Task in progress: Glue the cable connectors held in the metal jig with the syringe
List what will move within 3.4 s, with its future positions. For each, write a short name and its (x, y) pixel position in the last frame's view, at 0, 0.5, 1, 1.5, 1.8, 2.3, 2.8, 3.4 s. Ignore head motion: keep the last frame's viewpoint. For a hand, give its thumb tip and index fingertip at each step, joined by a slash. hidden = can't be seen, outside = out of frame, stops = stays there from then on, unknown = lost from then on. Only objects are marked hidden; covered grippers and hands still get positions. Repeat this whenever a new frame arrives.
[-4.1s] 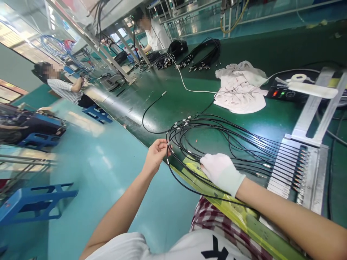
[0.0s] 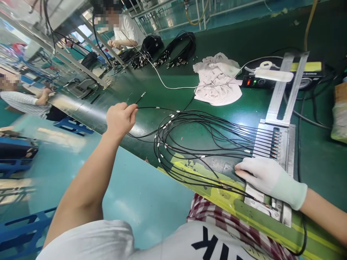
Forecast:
black cable with metal connectors: (130, 110) (109, 89) (97, 100) (173, 24) (197, 141) (196, 152) (209, 151) (218, 153)
left hand: (138, 111)/(140, 109) (124, 89)/(122, 92) (103, 78)/(108, 82) (158, 3)/(165, 7) (219, 147)/(207, 150) (256, 177)/(267, 173) (249, 175)/(264, 173) (286, 202)/(320, 202)
right hand: (240, 172)/(237, 171) (241, 173)/(239, 173) (242, 173)/(242, 176) (209, 189)/(195, 164) (310, 190)/(294, 180) (346, 205)/outside (336, 175)/(330, 197) (316, 190)/(309, 213)

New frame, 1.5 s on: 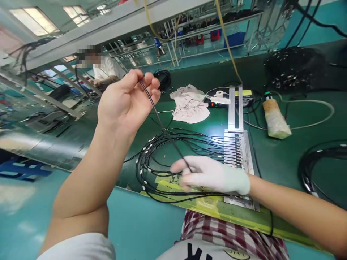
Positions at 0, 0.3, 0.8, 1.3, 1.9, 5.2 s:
black cable with metal connectors: (145, 88) (166, 155) (156, 166) (158, 163) (159, 163) hidden
left hand: (137, 75)/(141, 79) (192, 155)/(183, 158) (224, 173)/(231, 169) (220, 174)/(230, 169) (245, 186)/(260, 178) (225, 144)/(224, 143)
right hand: (180, 181)/(172, 169) (256, 173)/(248, 169) (274, 176)/(273, 160) (265, 158)/(268, 175) (257, 171)/(259, 189) unknown

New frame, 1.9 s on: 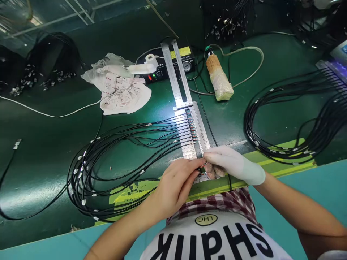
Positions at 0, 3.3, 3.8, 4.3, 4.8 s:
black cable with metal connectors: (79, 199) hidden hidden (87, 209) (87, 209)
black cable with metal connectors: hidden hidden hidden (66, 192) (73, 184)
left hand: (194, 177)/(205, 163) (158, 138)/(162, 134) (153, 147)/(157, 147) (179, 182)/(180, 176) (177, 150)/(180, 148)

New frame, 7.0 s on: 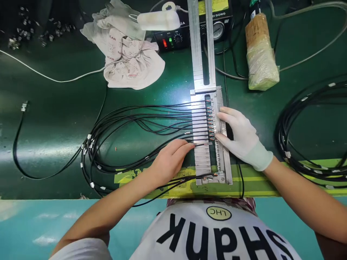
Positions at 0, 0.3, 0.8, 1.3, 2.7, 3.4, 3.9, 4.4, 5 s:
black cable with metal connectors: (89, 162) (101, 153) (111, 146) (105, 152) hidden hidden hidden hidden hidden
left hand: (183, 154)/(192, 147) (189, 149)/(199, 143) (194, 151)/(205, 142) (192, 153)/(202, 143) (193, 152)/(202, 145) (193, 151)/(202, 144) (188, 155)/(200, 146) (187, 157)/(200, 147) (196, 180)/(201, 176)
right hand: (218, 135)/(217, 115) (220, 133)/(218, 114) (220, 132)/(218, 114) (222, 130)/(220, 114) stops

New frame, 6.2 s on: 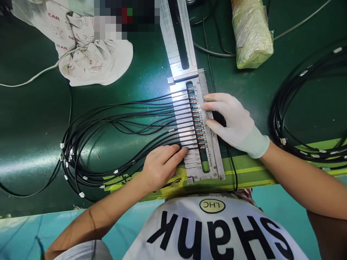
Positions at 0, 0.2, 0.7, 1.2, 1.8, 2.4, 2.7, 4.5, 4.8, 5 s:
black cable with metal connectors: (23, 196) (23, 196) (23, 196) (23, 196) (23, 196) (23, 196) (23, 196) outside (11, 199) (160, 196)
black cable with metal connectors: (80, 194) (80, 194) (64, 201) (64, 201) (64, 201) (64, 201) (64, 201) hidden hidden hidden
black cable with metal connectors: hidden hidden (47, 202) (31, 215) (47, 193) (61, 186) (53, 192) hidden hidden hidden
left hand: (177, 158)/(187, 150) (173, 159)/(186, 150) (161, 188)/(164, 180) (162, 179)/(173, 169) (179, 166)/(188, 155) (175, 163)/(186, 156) (178, 164)/(187, 158) outside outside (56, 215)/(59, 206)

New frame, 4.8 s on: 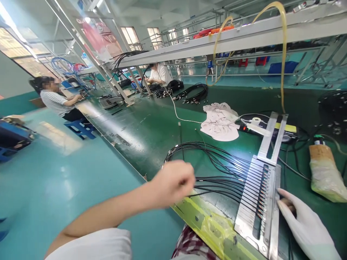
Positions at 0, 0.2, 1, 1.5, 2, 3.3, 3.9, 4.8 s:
black cable with metal connectors: (182, 155) (214, 223) (185, 179) (195, 156) (226, 154) (233, 128) (235, 127) (236, 126)
left hand: (190, 179)/(184, 184) (201, 174)/(198, 172) (210, 124)/(208, 126) (233, 198)/(235, 195) (232, 145)/(232, 140) (262, 162)/(264, 163) (262, 163)/(265, 164) (254, 160)/(261, 161)
right hand: (283, 202)/(280, 193) (282, 203)/(279, 192) (283, 200)/(279, 192) (284, 200)/(279, 191) (283, 199)/(279, 190) (280, 192)/(276, 185) stops

